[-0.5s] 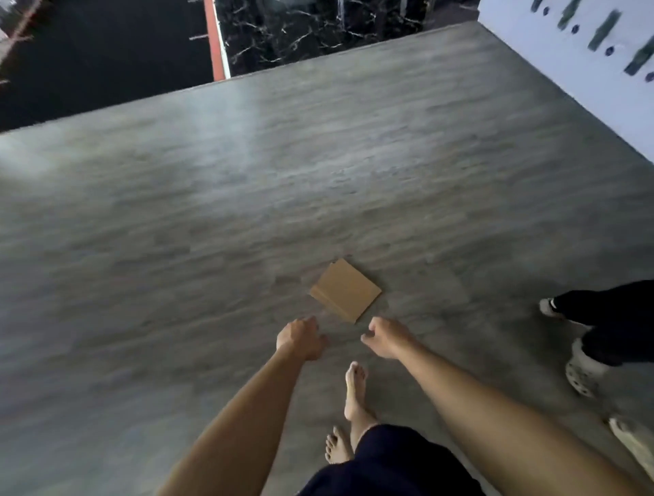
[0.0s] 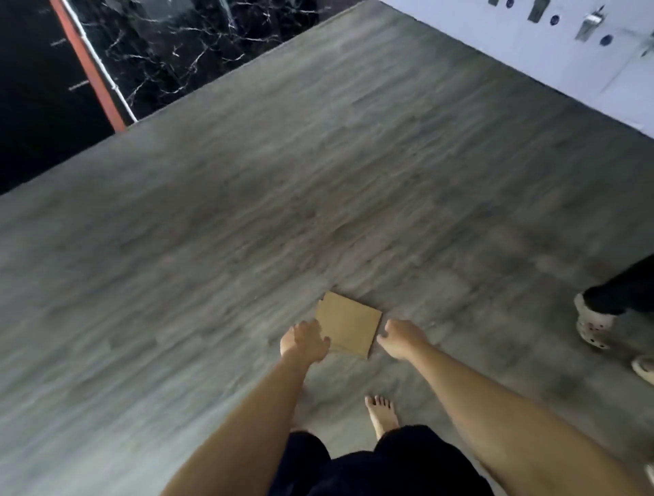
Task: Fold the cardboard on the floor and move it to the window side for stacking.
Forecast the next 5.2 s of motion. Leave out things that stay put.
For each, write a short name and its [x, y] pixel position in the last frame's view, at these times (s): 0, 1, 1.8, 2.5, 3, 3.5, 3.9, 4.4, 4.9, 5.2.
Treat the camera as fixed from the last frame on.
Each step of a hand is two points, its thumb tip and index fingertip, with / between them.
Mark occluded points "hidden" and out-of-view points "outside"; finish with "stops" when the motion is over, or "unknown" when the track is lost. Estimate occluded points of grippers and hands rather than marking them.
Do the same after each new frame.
flat brown folded cardboard: [346, 324] [346, 324] [344, 323] [354, 288] [408, 307] outside hidden hidden hidden hidden
left hand: [326, 334]/[315, 328] [317, 306]/[310, 302] [324, 318]/[314, 313] [317, 276]/[314, 267] [364, 266]/[371, 249] outside unknown
right hand: [378, 332]/[390, 328] [357, 322]/[371, 321] [361, 330]/[376, 334] [383, 304]/[405, 301] [446, 350]/[486, 358] outside unknown

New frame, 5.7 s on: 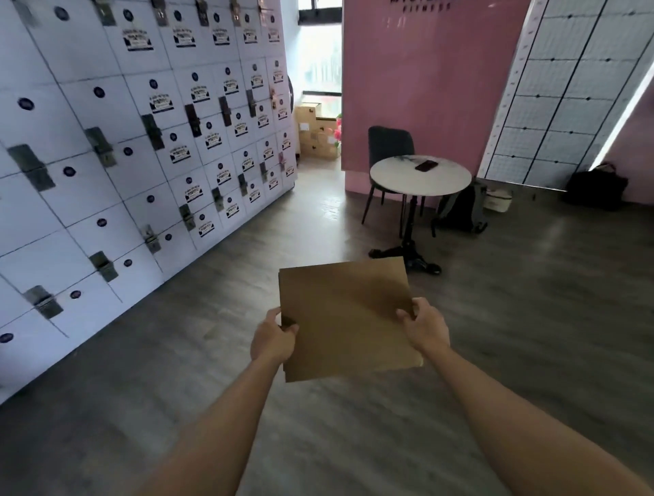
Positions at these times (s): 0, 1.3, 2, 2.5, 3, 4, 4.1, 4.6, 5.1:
flat brown folded cardboard: [347, 318] [303, 151] [281, 128] [300, 116] [308, 110] [318, 97] [319, 96] [329, 98] [332, 104]
left hand: [297, 316]/[284, 303] [284, 149]/[279, 146] [268, 126]/[262, 128] [288, 112]/[284, 114] [299, 107]/[295, 108] [310, 96]/[306, 95] [311, 95]/[307, 95] [321, 96]/[319, 96] [324, 102]/[322, 102]
right hand: [398, 304]/[411, 296] [324, 146]/[330, 148] [297, 120]/[302, 123] [312, 113]/[318, 115] [319, 107]/[325, 109] [327, 95]/[331, 96] [328, 95]/[331, 96] [337, 97]/[340, 98] [340, 104]/[343, 106]

